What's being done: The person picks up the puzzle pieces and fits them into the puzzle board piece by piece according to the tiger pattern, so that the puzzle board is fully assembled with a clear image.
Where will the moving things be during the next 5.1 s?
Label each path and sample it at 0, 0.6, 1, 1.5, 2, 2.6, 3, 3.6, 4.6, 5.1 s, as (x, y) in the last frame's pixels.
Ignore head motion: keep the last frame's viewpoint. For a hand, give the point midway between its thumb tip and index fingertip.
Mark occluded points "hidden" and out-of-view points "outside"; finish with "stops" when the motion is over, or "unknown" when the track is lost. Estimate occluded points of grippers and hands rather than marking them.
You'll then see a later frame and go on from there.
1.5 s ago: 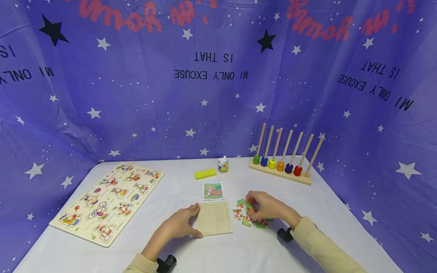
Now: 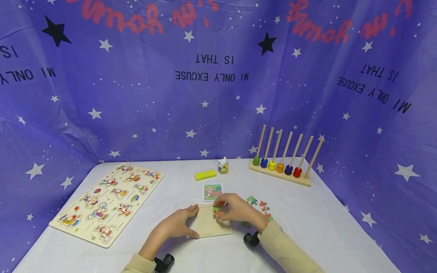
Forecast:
green and orange corner puzzle piece: (217, 212) (206, 213) stops
right hand: (214, 214) (204, 215) (202, 215) (204, 215) (204, 213) (207, 212) (221, 207) (237, 204) (245, 206) (244, 205)

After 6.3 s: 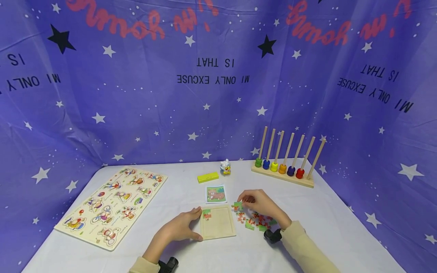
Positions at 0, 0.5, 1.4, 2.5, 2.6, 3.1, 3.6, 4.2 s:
green and orange edge puzzle piece: (238, 207) (226, 211) (215, 213) stops
right hand: (239, 205) (228, 209) (216, 210) (213, 212) (212, 214) stops

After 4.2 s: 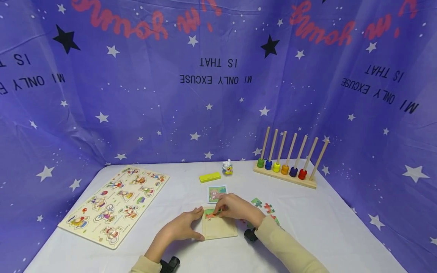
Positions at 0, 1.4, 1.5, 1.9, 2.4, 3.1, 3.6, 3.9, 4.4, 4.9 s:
green and blue corner puzzle piece: (257, 202) (257, 202) (257, 202) (257, 202) (257, 202) (255, 202) (255, 202) (254, 202) (243, 199) (232, 206)
right hand: (215, 217) (217, 215) (218, 214) (234, 206) (253, 201) (254, 203) (253, 205) (255, 202) (242, 200) (231, 206)

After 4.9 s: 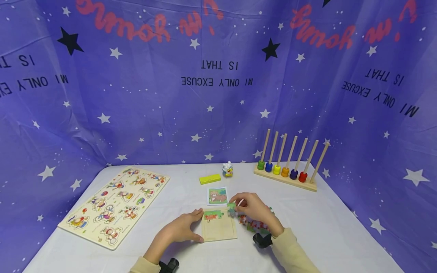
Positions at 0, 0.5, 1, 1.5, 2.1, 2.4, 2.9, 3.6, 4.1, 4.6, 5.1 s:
green and blue corner puzzle piece: (232, 208) (226, 212) stops
tiger face puzzle piece: (242, 219) (242, 219) (242, 219) (242, 219) (242, 219) (242, 219) (242, 219) (241, 218) (238, 216) (234, 213) (229, 215)
right hand: (231, 207) (225, 212) (226, 212) (225, 214) (228, 215) (234, 207) (243, 215) (240, 221) (236, 218) (232, 212) (228, 214)

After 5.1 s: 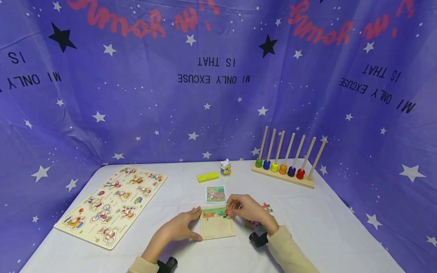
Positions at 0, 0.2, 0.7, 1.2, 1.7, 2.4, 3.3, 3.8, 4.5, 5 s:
tiger face puzzle piece: (227, 213) (225, 215) (215, 218) (209, 220) stops
right hand: (226, 212) (223, 214) (212, 217) (206, 220) (204, 220) (205, 223) stops

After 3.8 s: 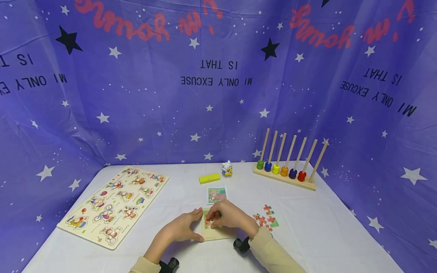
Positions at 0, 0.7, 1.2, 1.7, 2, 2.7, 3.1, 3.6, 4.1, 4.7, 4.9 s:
orange tiger body puzzle piece: (260, 219) (260, 219) (260, 219) (259, 218) (259, 218) (258, 217) (258, 217) (257, 216) (258, 217) (249, 215) (245, 215)
right hand: (207, 225) (207, 225) (209, 224) (225, 213) (234, 212) (255, 219) (256, 218) (255, 218) (256, 215) (246, 212) (242, 212)

